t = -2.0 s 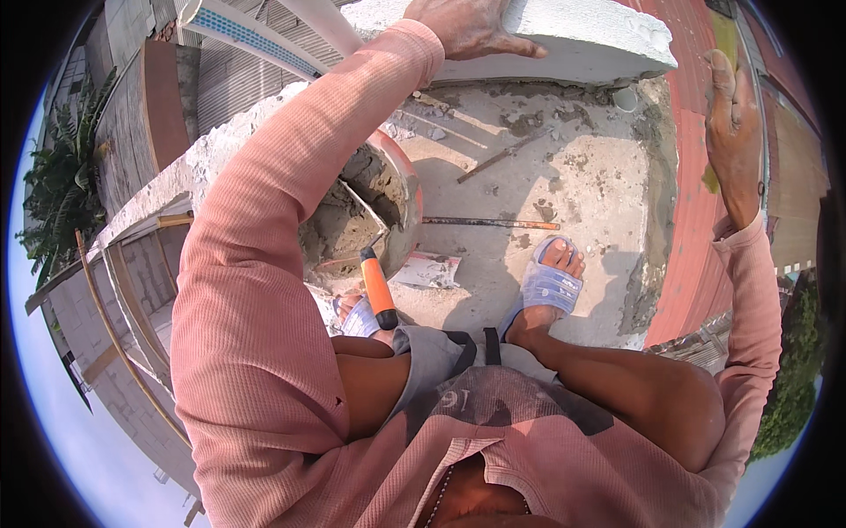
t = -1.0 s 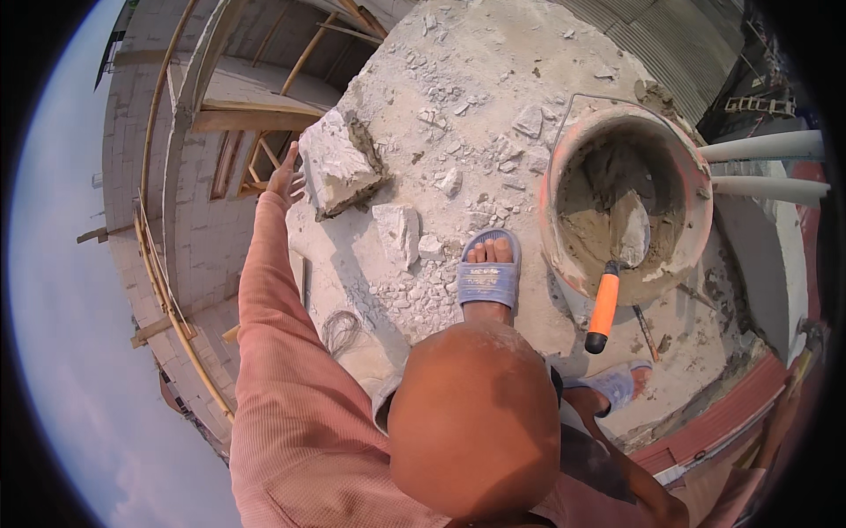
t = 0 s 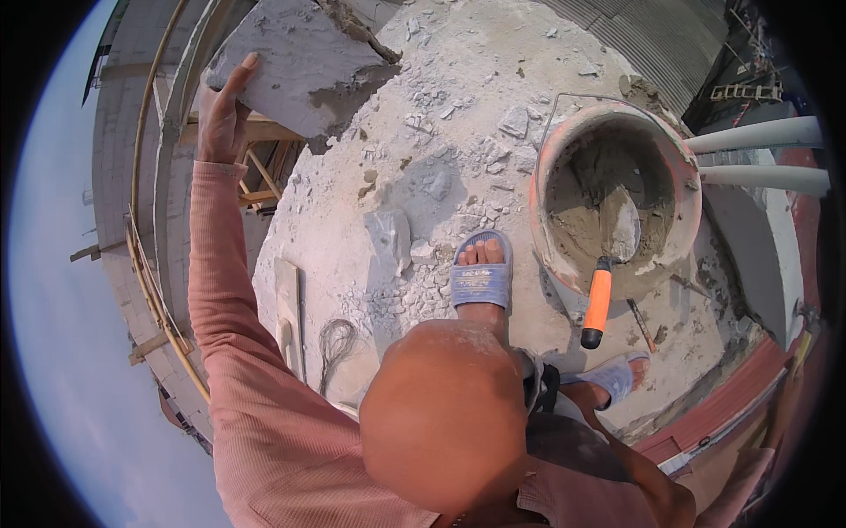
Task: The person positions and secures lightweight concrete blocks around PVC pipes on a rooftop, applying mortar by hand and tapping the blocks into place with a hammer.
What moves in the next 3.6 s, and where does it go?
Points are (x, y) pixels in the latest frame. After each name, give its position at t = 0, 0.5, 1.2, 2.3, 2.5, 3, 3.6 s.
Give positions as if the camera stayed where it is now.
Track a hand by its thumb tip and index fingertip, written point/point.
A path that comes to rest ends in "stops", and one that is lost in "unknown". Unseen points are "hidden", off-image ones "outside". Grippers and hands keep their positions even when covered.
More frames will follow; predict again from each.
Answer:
small broken white concrete block: (304, 63) (682, 24) (692, 86) stops
claw hammer with yellow handle: (801, 350) (785, 358) (788, 363) (789, 238) (787, 241) (821, 301) (812, 237)
left hand: (249, 62)/(250, 52) outside (678, 103)/(682, 37) (681, 104)/(682, 35) (686, 110)/(684, 43) (667, 97)/(666, 32) (674, 39)/(665, 31)
right hand: (788, 351)/(783, 353) (781, 362)/(776, 361) (778, 377)/(771, 376) (788, 251)/(782, 262) (786, 250)/(779, 262) unknown

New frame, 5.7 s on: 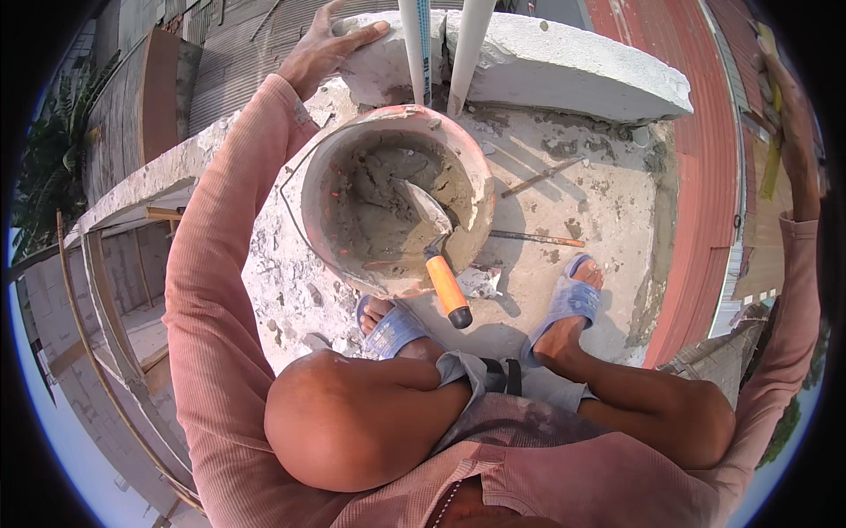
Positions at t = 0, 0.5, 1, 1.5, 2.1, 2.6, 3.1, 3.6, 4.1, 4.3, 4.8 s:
small broken white concrete block: (379, 59) (375, 60) (366, 67) (362, 68) (366, 68) (367, 68) (370, 70) (369, 69) (361, 75) (362, 70) (350, 78)
claw hammer with yellow handle: (772, 86) outside outside (493, 1) (473, 51) (416, 1) (425, 29) (413, 27) (463, 19) (470, 16) (517, 20)
left hand: (380, 29)/(353, 11) (371, 27)/(367, 40) (370, 48)/(321, 59) (370, 62)/(311, 62) (373, 65)/(312, 63) (373, 62)/(317, 66) (375, 63)/(317, 67) (376, 65)/(319, 68) (372, 68)/(308, 78) (372, 60)/(308, 74) (363, 61)/(297, 83)

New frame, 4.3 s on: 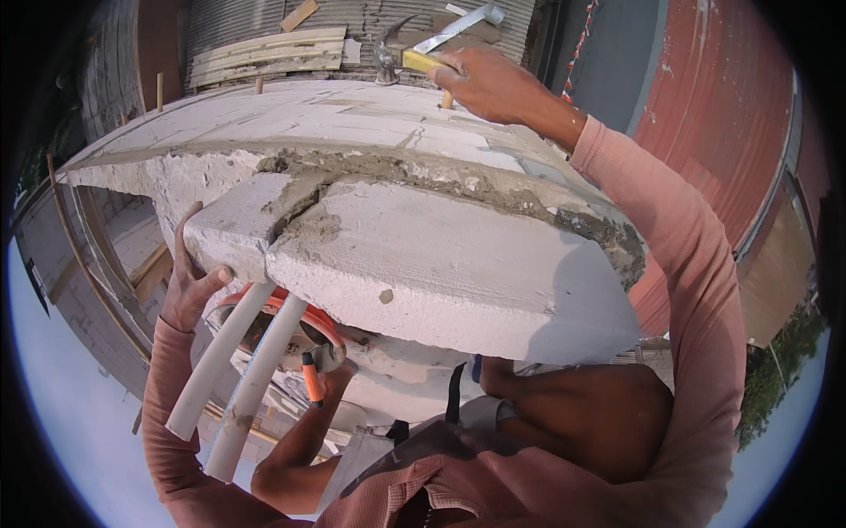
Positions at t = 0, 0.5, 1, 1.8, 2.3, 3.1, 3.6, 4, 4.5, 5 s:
small broken white concrete block: (242, 222) (255, 209) (270, 217) (264, 233) (245, 244) (221, 264) (216, 267) (207, 267) (208, 272) (204, 289)
claw hammer with yellow handle: (424, 63) (509, 74) (667, 199) (635, 263) (639, 257) (340, 112) (338, 139) (329, 120) (327, 141) (381, 152)
left hand: (230, 281)/(201, 206) (223, 280)/(197, 206) (223, 278)/(198, 205) (230, 285)/(208, 208) (244, 277)/(225, 212) (223, 206)/(227, 183) (220, 222)/(228, 198) (212, 231)/(222, 198) (212, 226)/(223, 197) (214, 233)/(219, 196)
right hand: (438, 69)/(447, 69) (503, 85)/(514, 81) (651, 195)/(645, 212) (618, 259)/(604, 258) (626, 251)/(608, 247) (340, 120)/(355, 119) (338, 129)/(362, 126) (332, 123)/(354, 117) (327, 148)/(351, 138) (386, 150)/(411, 152)

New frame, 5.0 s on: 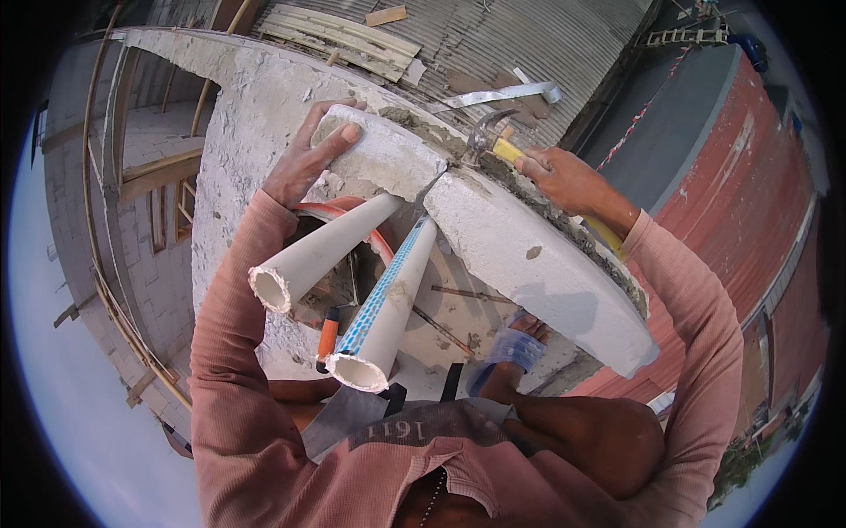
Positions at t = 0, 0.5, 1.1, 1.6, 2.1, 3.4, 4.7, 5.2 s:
small broken white concrete block: (382, 152) (374, 157) (374, 157) (435, 166) (435, 166) (435, 166) (374, 140) (377, 142)
claw hammer with yellow handle: (512, 154) (556, 115) (558, 263) (519, 377) (521, 328) (650, 370) (621, 253) (493, 177)
left hand: (357, 126)/(357, 103) (354, 125)/(356, 107) (356, 107)/(373, 76) (517, 384)/(585, 371) (524, 275)/(573, 232) (537, 284)/(570, 241) (367, 166)/(345, 99) (368, 192)/(382, 145)
right hand: (524, 154)/(528, 167) (559, 127)/(560, 136) (556, 299)/(575, 273) (522, 395)/(523, 375) (536, 342)/(538, 325) (635, 391)/(641, 376) (607, 316)/(608, 270) (517, 234)/(531, 209)

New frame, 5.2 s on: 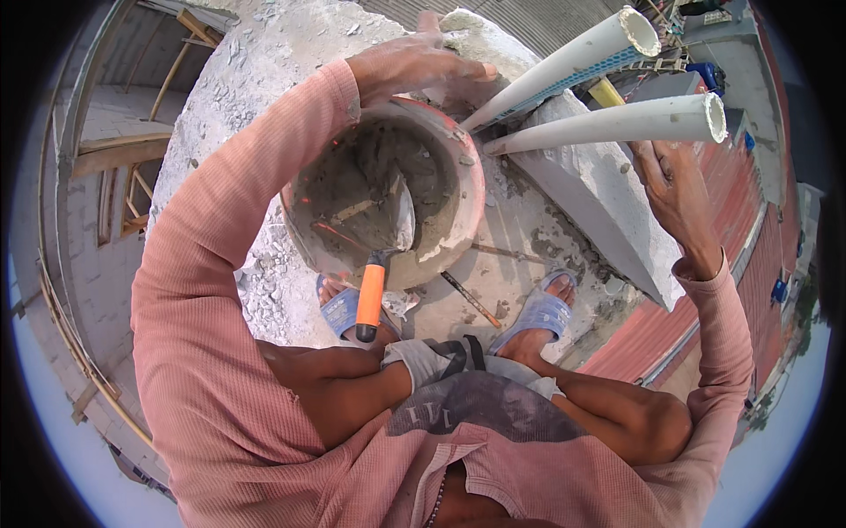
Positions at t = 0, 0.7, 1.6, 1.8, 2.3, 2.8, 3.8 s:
small broken white concrete block: (482, 59) (501, 62) (513, 56) (517, 55) (516, 53) (513, 54) (485, 62)
claw hammer with yellow handle: (608, 96) (650, 113) (561, 100) (563, 94) (581, 128) (550, 70) (525, 53)
left hand: (490, 91)/(467, 72) (495, 53)/(453, 30) (473, 53)/(429, 27) (477, 53)/(431, 28) (469, 58)/(421, 27) (471, 53)/(417, 27) (457, 50)/(410, 45)
right hand: (636, 137)/(628, 129) (660, 122)/(652, 138) (578, 112)/(569, 127) (579, 106)/(571, 125) (588, 132)/(580, 140) (563, 83)/(553, 97) (542, 60)/(529, 73)

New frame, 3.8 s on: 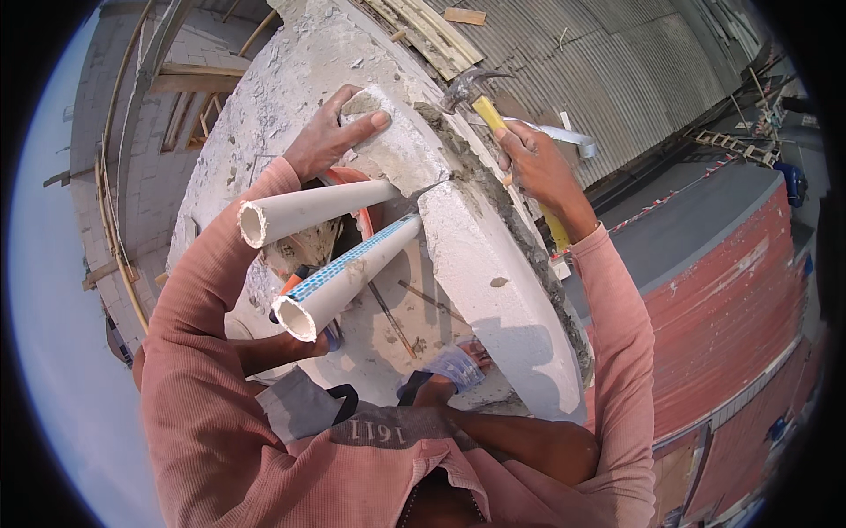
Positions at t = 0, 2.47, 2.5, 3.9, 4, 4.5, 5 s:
small broken white concrete block: (397, 143) (416, 134) stops
claw hammer with yellow handle: (493, 119) (561, 430) (557, 431) (530, 402) (531, 405) (528, 401) (536, 395)
left hand: (386, 122)/(373, 101) (515, 345)/(587, 341) (519, 340)/(590, 330) (457, 347)/(517, 318) (463, 355)/(518, 326) (461, 355)/(514, 329) (468, 354)/(517, 328)
right hand: (504, 131)/(498, 140) (575, 427)/(569, 422) (573, 425)/(567, 421) (526, 404)/(513, 402) (526, 408)/(514, 405) (520, 404)/(507, 401) (529, 400)/(518, 400)

